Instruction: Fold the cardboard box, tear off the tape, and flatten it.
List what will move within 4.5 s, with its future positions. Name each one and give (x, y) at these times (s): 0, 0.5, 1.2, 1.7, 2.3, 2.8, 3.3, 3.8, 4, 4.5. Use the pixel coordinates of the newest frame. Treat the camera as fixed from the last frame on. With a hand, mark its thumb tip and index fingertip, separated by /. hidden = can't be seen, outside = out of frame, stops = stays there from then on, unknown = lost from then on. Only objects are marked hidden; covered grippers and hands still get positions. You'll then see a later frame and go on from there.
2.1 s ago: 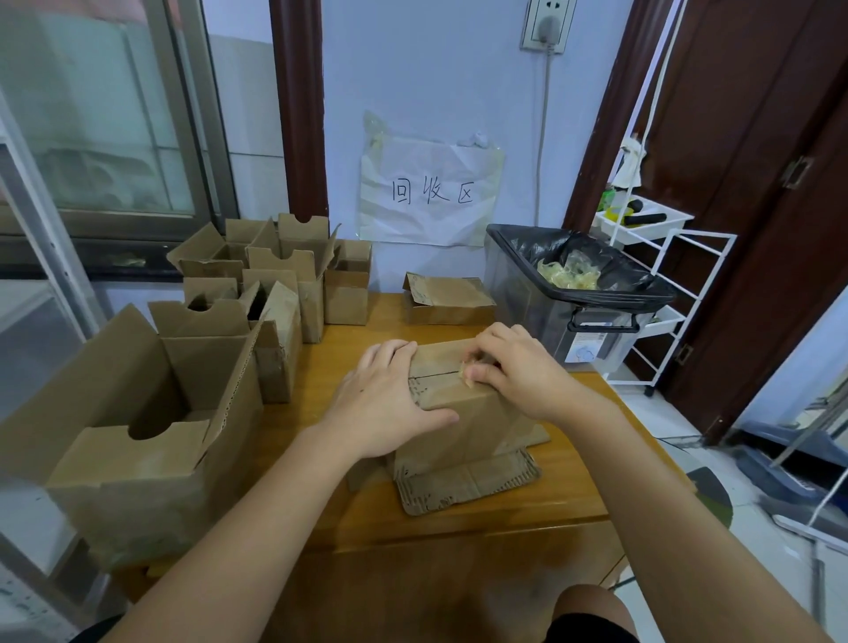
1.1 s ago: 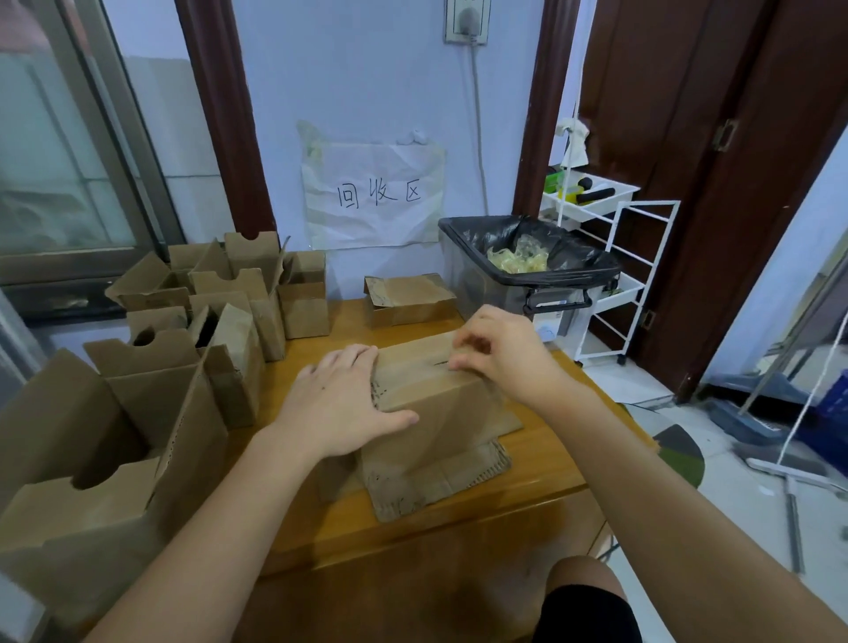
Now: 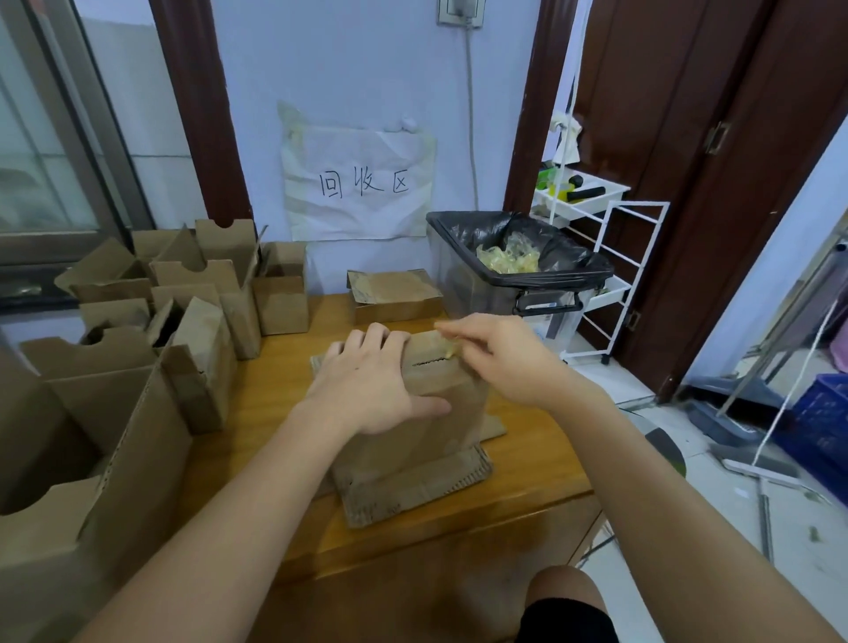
small brown cardboard box: (408, 424) (407, 423) (405, 423) (400, 421) (382, 411) (365, 399) (365, 400) (367, 395) stops
crumpled yellowish tape: (450, 349) (452, 350) (458, 343) (458, 344) (442, 348) (428, 348) (425, 353) (414, 360) (407, 359) (397, 362)
left hand: (456, 398)/(412, 332) (455, 400)/(412, 332) (452, 397)/(409, 331) (449, 398)/(408, 330) (423, 406)/(405, 329) (432, 422)/(395, 317) (419, 425)/(393, 316) (426, 424)/(393, 350) (416, 423)/(392, 348) (393, 426)/(382, 347)
right hand: (464, 339)/(437, 326) (454, 333)/(454, 302) (463, 354)/(469, 309) (479, 348)/(465, 359) (459, 388)/(452, 374) (451, 394)/(444, 396) (447, 401)/(453, 409) (430, 421)/(416, 413) (423, 408)/(410, 374) (412, 389)/(418, 392)

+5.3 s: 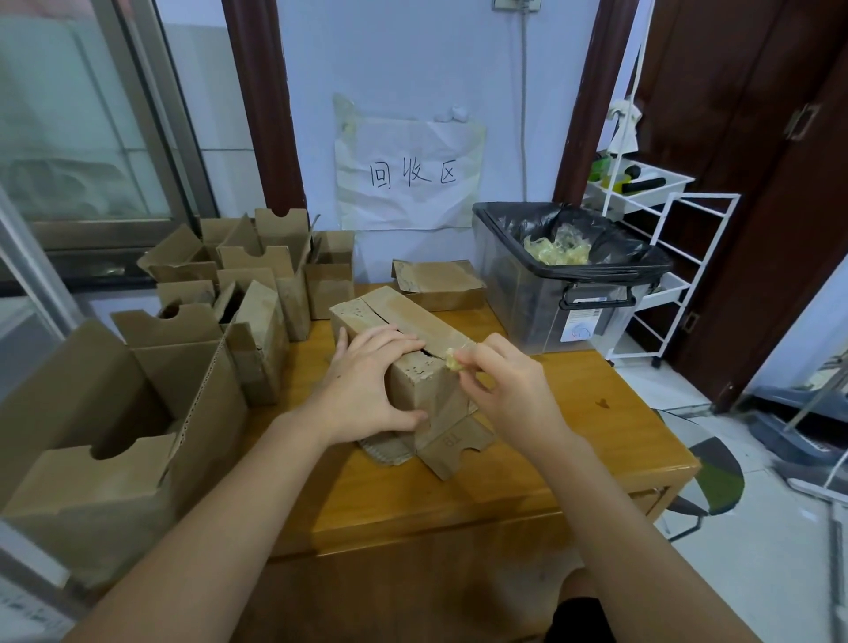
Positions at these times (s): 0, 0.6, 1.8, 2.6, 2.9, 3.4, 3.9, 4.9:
small brown cardboard box: (408, 375) (410, 376) (409, 374) (405, 374) (403, 373) (401, 372) (401, 375) (399, 360)
crumpled yellowish tape: (453, 359) (454, 362) (475, 364) (441, 364) (443, 363) (439, 366) (469, 352) (564, 248)
left hand: (431, 411)/(424, 336) (430, 410)/(425, 337) (441, 393)/(438, 331) (432, 388)/(423, 337) (428, 388)/(420, 334) (426, 384)/(419, 331) (426, 392)/(419, 337) (436, 383)/(421, 334)
right hand: (464, 369)/(463, 361) (464, 365)/(460, 341) (472, 367)/(470, 357) (457, 372)/(451, 355) (451, 375)/(445, 359) (433, 375)/(444, 366) (465, 365)/(475, 359) (563, 255)/(568, 244)

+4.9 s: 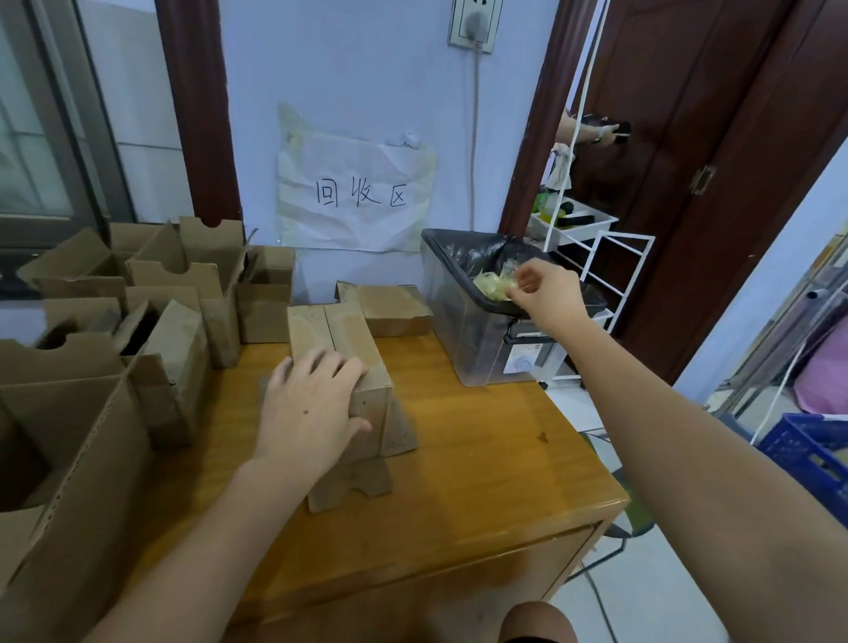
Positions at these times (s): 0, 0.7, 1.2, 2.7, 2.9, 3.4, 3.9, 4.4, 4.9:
small brown cardboard box: (339, 398) (341, 399) (359, 431) (354, 429) (361, 431) (359, 430) (359, 431) (372, 430) (363, 427)
left hand: (378, 423)/(365, 369) (379, 419)/(367, 363) (382, 449)/(387, 372) (364, 447)/(312, 357) (363, 446)/(312, 354) (364, 444)/(302, 357) (372, 501)/(339, 396) (395, 451)/(395, 386) (323, 402)/(301, 352)
right hand: (509, 291)/(514, 280) (514, 294)/(504, 285) (361, 459)/(379, 351) (360, 448)/(341, 387) (385, 432)/(396, 357) (400, 428)/(414, 383) (351, 439)/(425, 361) (414, 454)/(430, 371) (423, 452)/(423, 370)

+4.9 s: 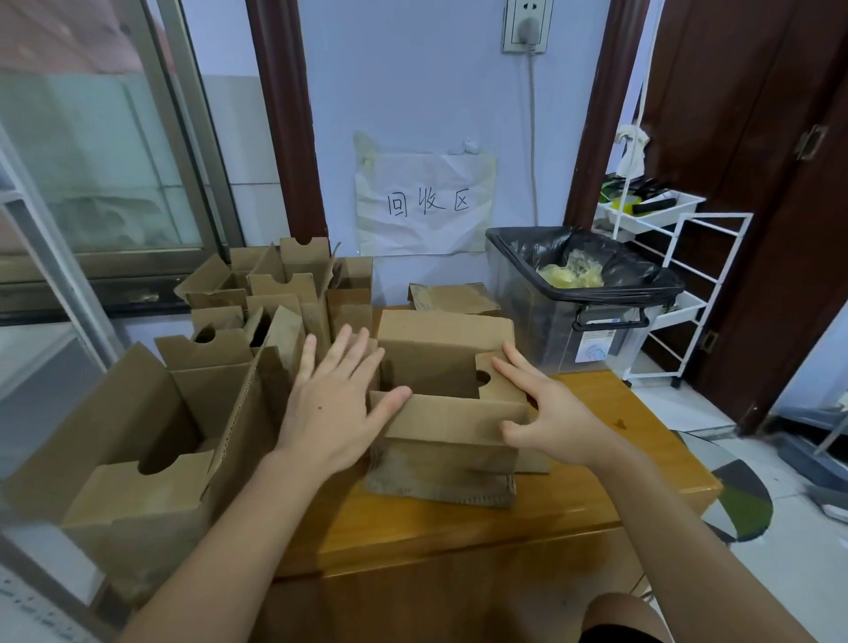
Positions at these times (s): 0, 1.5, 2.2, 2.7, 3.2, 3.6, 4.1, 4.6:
small brown cardboard box: (441, 404) (444, 397) (439, 398) (445, 365) (441, 394) (441, 404) (465, 407) (464, 437)
left hand: (407, 379)/(385, 340) (412, 396)/(370, 350) (394, 461)/(351, 402) (398, 394)/(367, 333) (384, 376)/(377, 344) (391, 389)/(385, 363) (439, 386)/(422, 352) (481, 458)/(437, 395)
right hand: (496, 428)/(492, 355) (500, 427)/(522, 361) (493, 457)/(513, 398) (505, 388)/(522, 320) (483, 379)/(496, 335) (483, 398)/(491, 357) (489, 380)/(496, 342) (485, 431)/(496, 387)

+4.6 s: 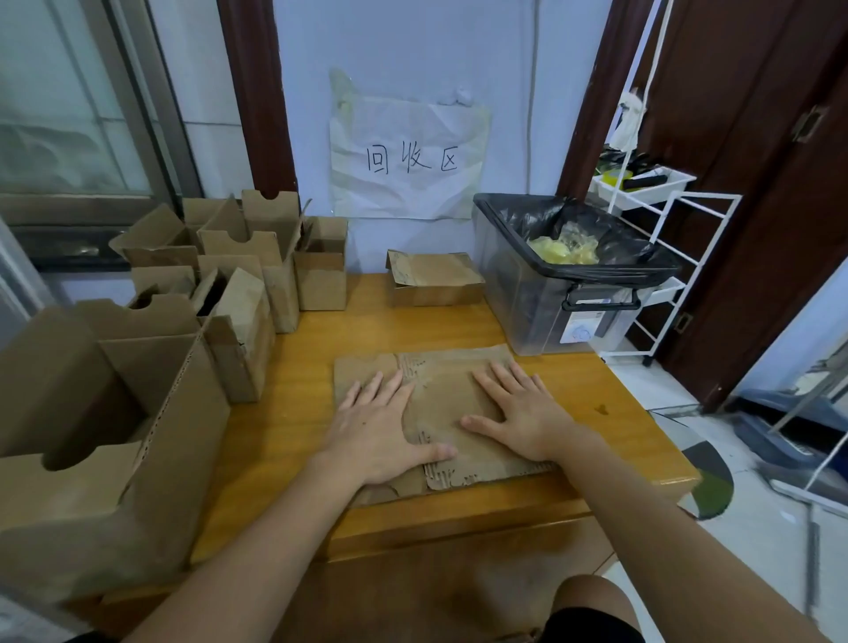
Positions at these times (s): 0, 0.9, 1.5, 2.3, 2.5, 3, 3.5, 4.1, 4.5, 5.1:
small brown cardboard box: (440, 420) (414, 416) (404, 423) (400, 423) (400, 421) (418, 374) (425, 292) (425, 293) (426, 310) (426, 308)
left hand: (457, 446)/(412, 374) (467, 448)/(397, 392) (378, 397)/(363, 398) (387, 393)/(339, 368) (373, 383)/(339, 365) (374, 352)/(348, 319) (380, 276)/(365, 243) (406, 275)/(373, 248) (404, 301)/(377, 271) (427, 301)/(421, 290)
right hand: (462, 416)/(476, 367) (446, 418)/(473, 379) (427, 394)/(448, 355) (412, 401)/(451, 372) (412, 404)/(458, 362) (437, 358)/(483, 304) (447, 284)/(461, 255) (446, 276)/(457, 268) (442, 303)/(457, 287) (433, 304)/(441, 289)

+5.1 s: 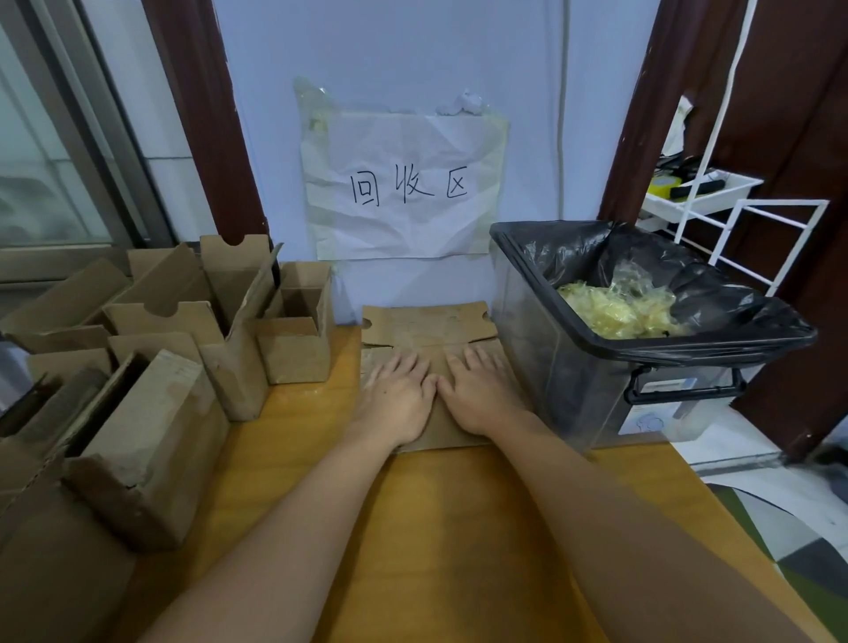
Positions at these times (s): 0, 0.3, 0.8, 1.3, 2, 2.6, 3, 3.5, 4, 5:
large open cardboard box: (50, 563) (50, 563) (50, 563) (50, 563) (50, 563) (50, 563) (81, 567) (206, 569) (364, 496) (417, 496)
left hand: (430, 369)/(425, 350) (427, 373)/(422, 351) (431, 380)/(420, 368) (425, 394)/(411, 363) (266, 564)/(265, 434) outside outside outside outside/(153, 623) outside/(353, 459)
right hand: (439, 372)/(451, 347) (434, 372)/(449, 348) (439, 384)/(452, 364) (442, 378)/(444, 348) (303, 533)/(318, 411) unknown

